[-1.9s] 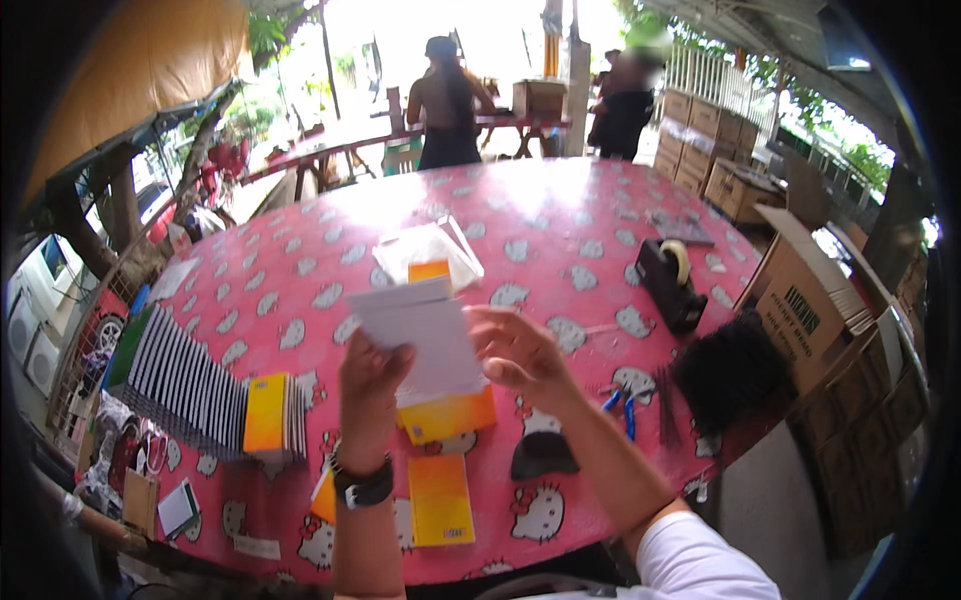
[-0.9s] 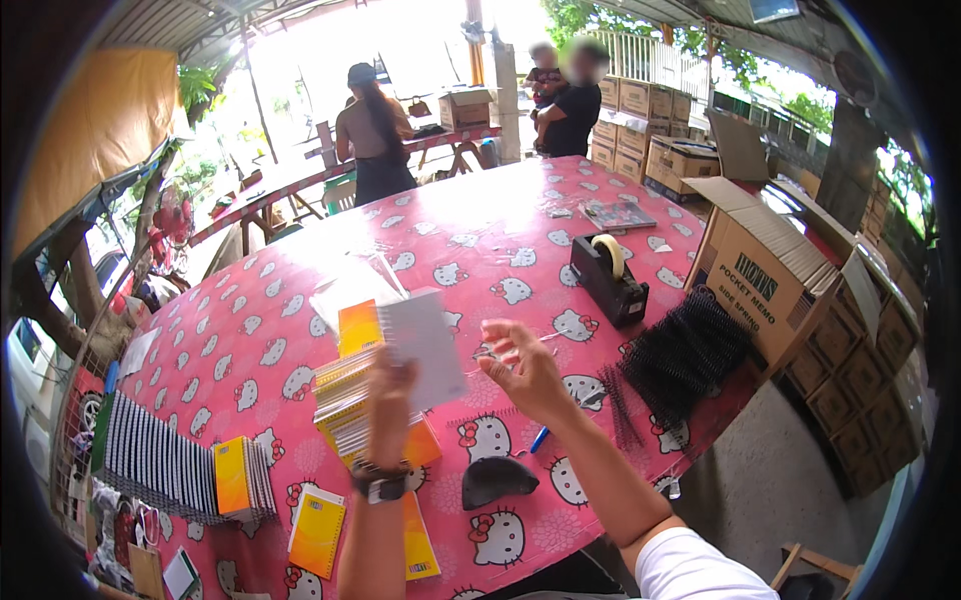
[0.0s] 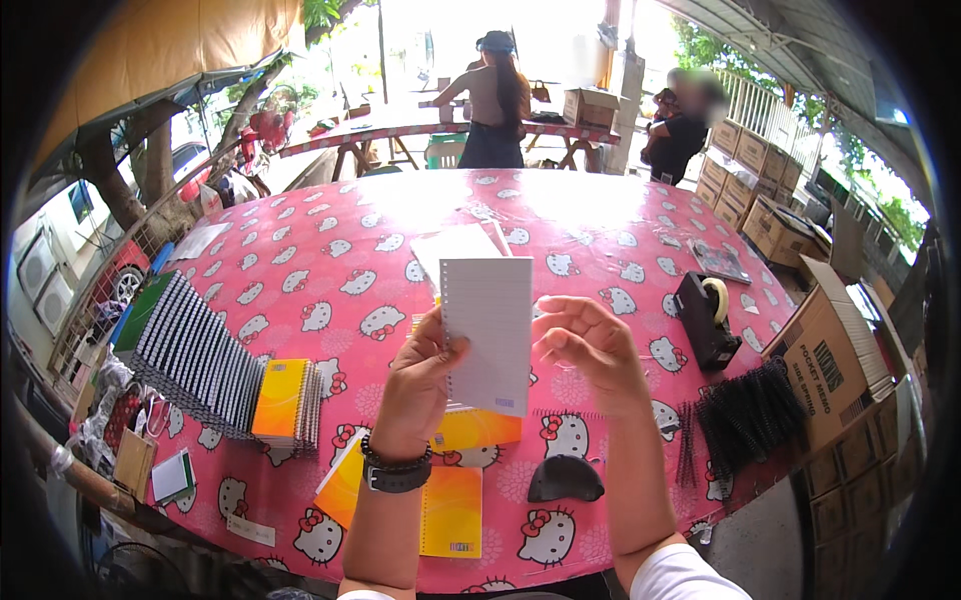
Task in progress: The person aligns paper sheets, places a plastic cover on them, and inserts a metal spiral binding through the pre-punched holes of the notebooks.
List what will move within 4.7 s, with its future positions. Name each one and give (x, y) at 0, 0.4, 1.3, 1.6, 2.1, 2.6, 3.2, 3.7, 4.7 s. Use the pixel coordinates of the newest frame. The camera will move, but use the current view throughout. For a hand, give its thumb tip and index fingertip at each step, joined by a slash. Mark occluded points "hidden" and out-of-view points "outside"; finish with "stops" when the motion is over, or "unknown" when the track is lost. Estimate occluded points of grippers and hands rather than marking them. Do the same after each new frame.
stack of white lined punched sheets: (486, 334) (505, 336) (518, 359) (512, 360) (507, 354) (508, 348) (510, 352) (511, 349) (524, 354)
left hand: (463, 341)/(468, 305) (504, 346)/(471, 310) (534, 392)/(512, 318) (527, 390)/(508, 320) (522, 384)/(508, 320) (496, 362)/(517, 339) (510, 366)/(517, 339) (497, 363)/(513, 336) (527, 381)/(502, 322)
right hand: (550, 334)/(542, 309) (530, 336)/(533, 312) (524, 368)/(524, 314) (520, 365)/(519, 313) (519, 356)/(520, 312) (514, 344)/(532, 307) (513, 347)/(530, 310) (522, 344)/(543, 295) (516, 358)/(533, 332)

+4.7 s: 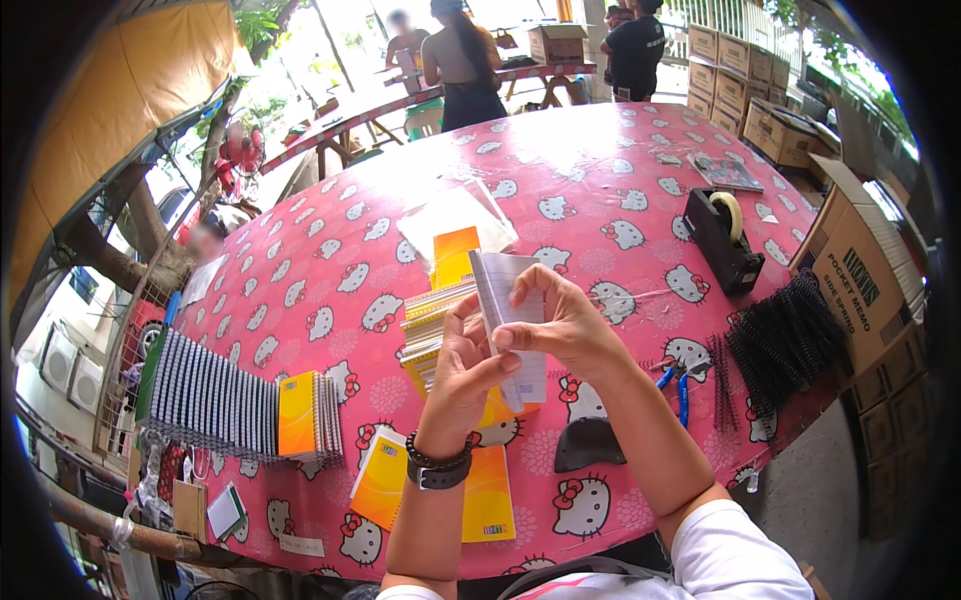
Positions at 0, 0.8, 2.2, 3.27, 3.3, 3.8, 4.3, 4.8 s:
left hand: (515, 357)/(483, 293) (499, 353)/(487, 294) (473, 336)/(511, 312) (494, 349)/(499, 324) (494, 349)/(499, 324) (498, 350)/(502, 322) (520, 348)/(494, 300) (531, 353)/(483, 296)
right hand: (496, 335)/(516, 299) (500, 322)/(517, 299) (491, 319)/(522, 296) (480, 329)/(512, 304) (481, 329)/(513, 305) (480, 329)/(512, 303) (513, 331)/(502, 273) (498, 320)/(502, 313)

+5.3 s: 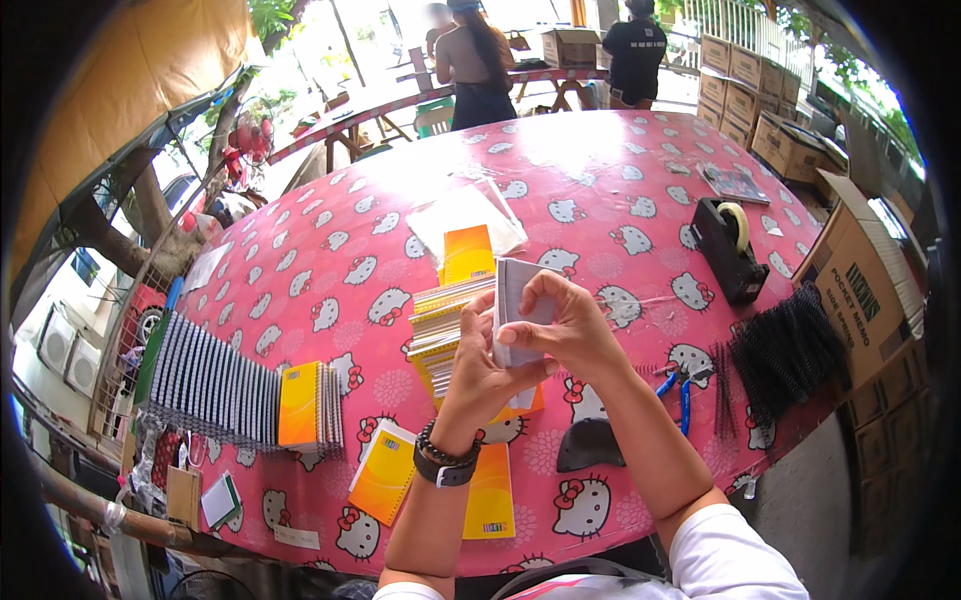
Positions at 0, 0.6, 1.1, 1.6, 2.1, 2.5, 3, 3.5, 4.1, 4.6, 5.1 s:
left hand: (553, 362)/(502, 291) (545, 360)/(495, 293) (542, 360)/(498, 295) (455, 315)/(503, 302) (511, 338)/(494, 287) (512, 341)/(496, 288) (507, 337)/(494, 288) (494, 335)/(493, 292) (522, 344)/(497, 288) (517, 343)/(495, 288) (514, 341)/(495, 289)
right hand: (501, 332)/(528, 312) (498, 328)/(525, 312) (497, 326)/(524, 314) (500, 313)/(530, 308) (510, 318)/(524, 299) (511, 319)/(530, 302) (508, 315)/(530, 300) (509, 313)/(530, 299) (508, 323)/(526, 303) (511, 316)/(533, 306) (512, 315)/(534, 306)

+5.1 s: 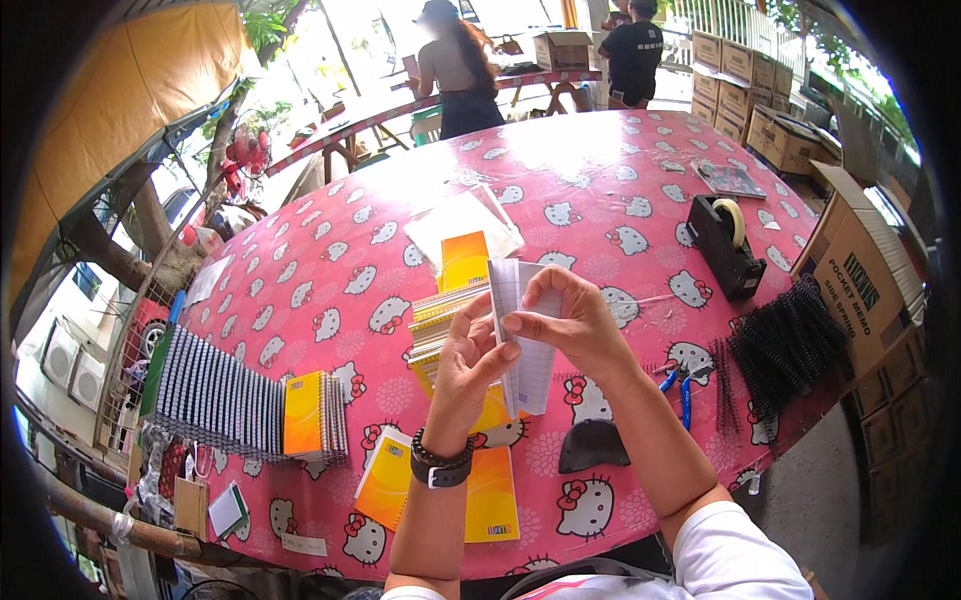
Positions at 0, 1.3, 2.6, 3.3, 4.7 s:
right hand: (509, 319)/(531, 310) (509, 319)/(529, 303) (517, 311)/(511, 285) (511, 324)/(534, 308) (507, 325)/(534, 304)

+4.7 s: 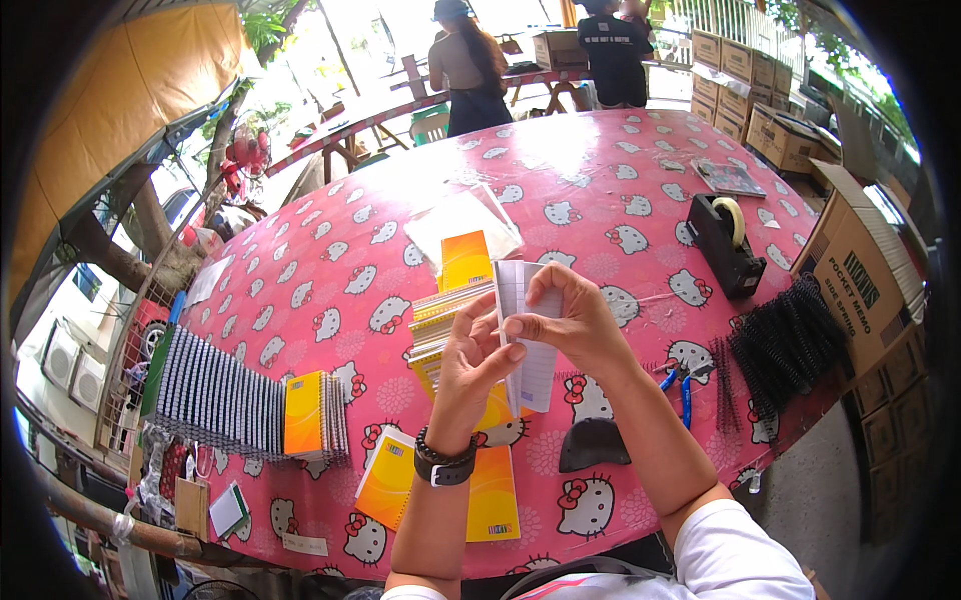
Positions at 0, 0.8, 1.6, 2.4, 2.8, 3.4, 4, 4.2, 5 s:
left hand: (519, 346)/(495, 294) (498, 342)/(495, 295) (526, 347)/(498, 292) (520, 346)/(496, 296) (501, 342)/(489, 294) (529, 349)/(498, 293) (523, 349)/(497, 294) (518, 347)/(496, 295) (531, 349)/(498, 292)
right hand: (508, 323)/(535, 302) (511, 314)/(530, 301) (506, 324)/(536, 302) (509, 318)/(536, 307) (524, 299)/(522, 282) (506, 324)/(534, 303) (507, 320)/(535, 302) (508, 318)/(536, 306) (509, 320)/(533, 311)

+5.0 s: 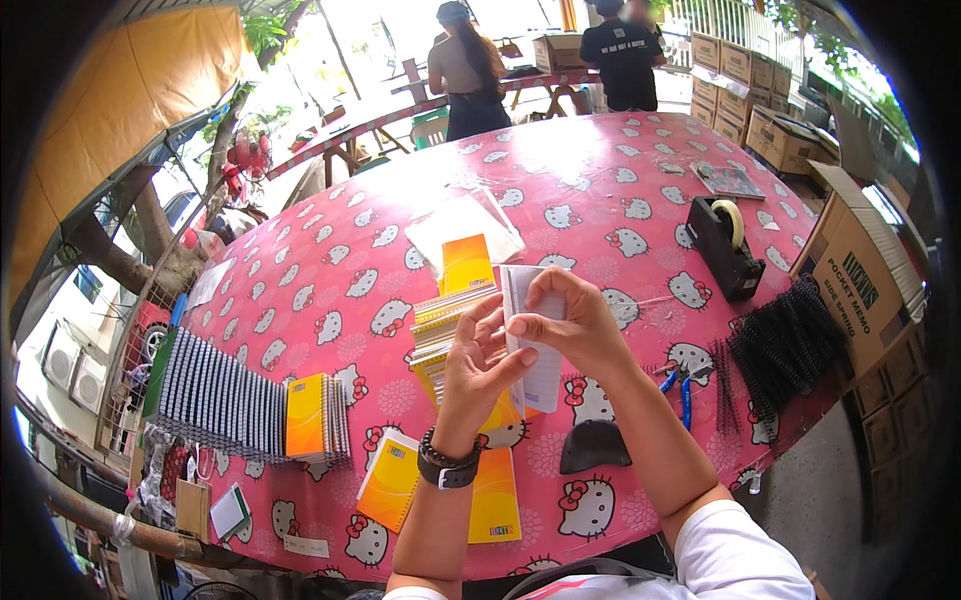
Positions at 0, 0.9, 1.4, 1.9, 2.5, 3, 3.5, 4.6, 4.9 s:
left hand: (532, 351)/(499, 295) (525, 350)/(500, 297) (525, 350)/(500, 297) (510, 343)/(499, 298) (508, 343)/(499, 298) (510, 342)/(499, 297) (511, 343)/(498, 298) (517, 348)/(497, 296) (529, 353)/(500, 301)
right hand: (510, 322)/(534, 313) (511, 317)/(536, 312) (511, 317)/(536, 312) (510, 315)/(539, 310) (510, 316)/(539, 311) (510, 314)/(537, 309) (528, 304)/(523, 278) (533, 298)/(525, 286) (517, 317)/(519, 301)

